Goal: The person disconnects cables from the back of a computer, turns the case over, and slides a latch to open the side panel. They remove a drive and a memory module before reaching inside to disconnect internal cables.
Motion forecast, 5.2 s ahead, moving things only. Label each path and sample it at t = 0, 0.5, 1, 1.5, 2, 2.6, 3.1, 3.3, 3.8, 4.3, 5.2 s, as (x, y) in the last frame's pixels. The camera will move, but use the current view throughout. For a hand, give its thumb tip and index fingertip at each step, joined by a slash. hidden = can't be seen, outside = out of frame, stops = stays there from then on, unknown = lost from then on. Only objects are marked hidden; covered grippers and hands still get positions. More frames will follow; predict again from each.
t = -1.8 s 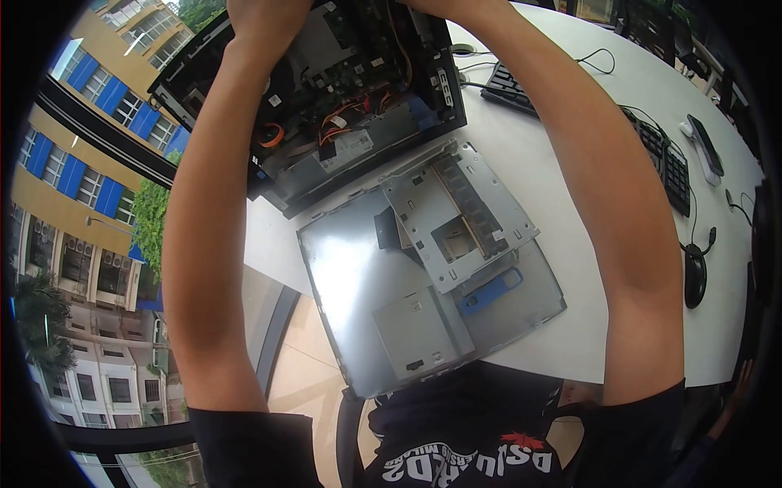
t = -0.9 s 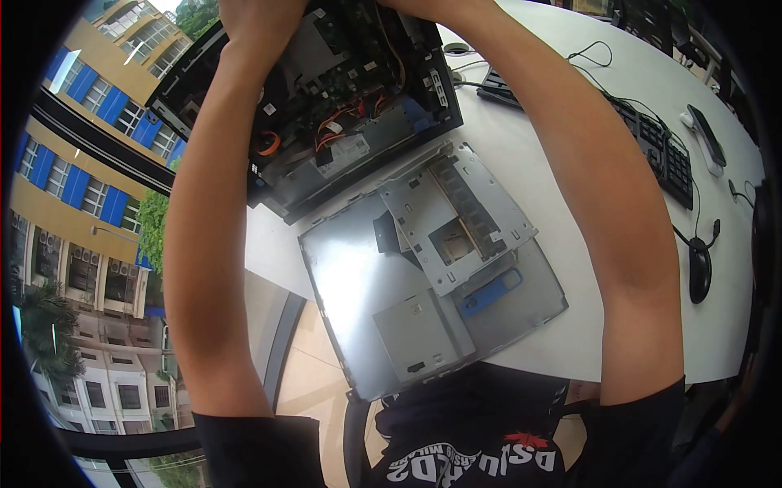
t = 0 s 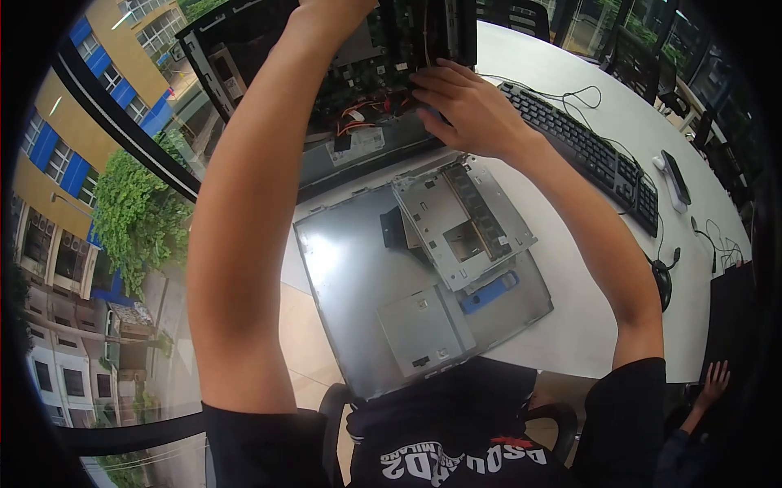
right hand: (421, 111)/(420, 88) (412, 113)/(411, 82) (412, 115)/(403, 80) (418, 70)/(408, 44) (411, 70)/(402, 48) (411, 68)/(415, 63) (411, 74)/(412, 58) (407, 77)/(412, 61) (406, 74)/(415, 65) (413, 69)/(415, 62) (412, 69)/(411, 62)

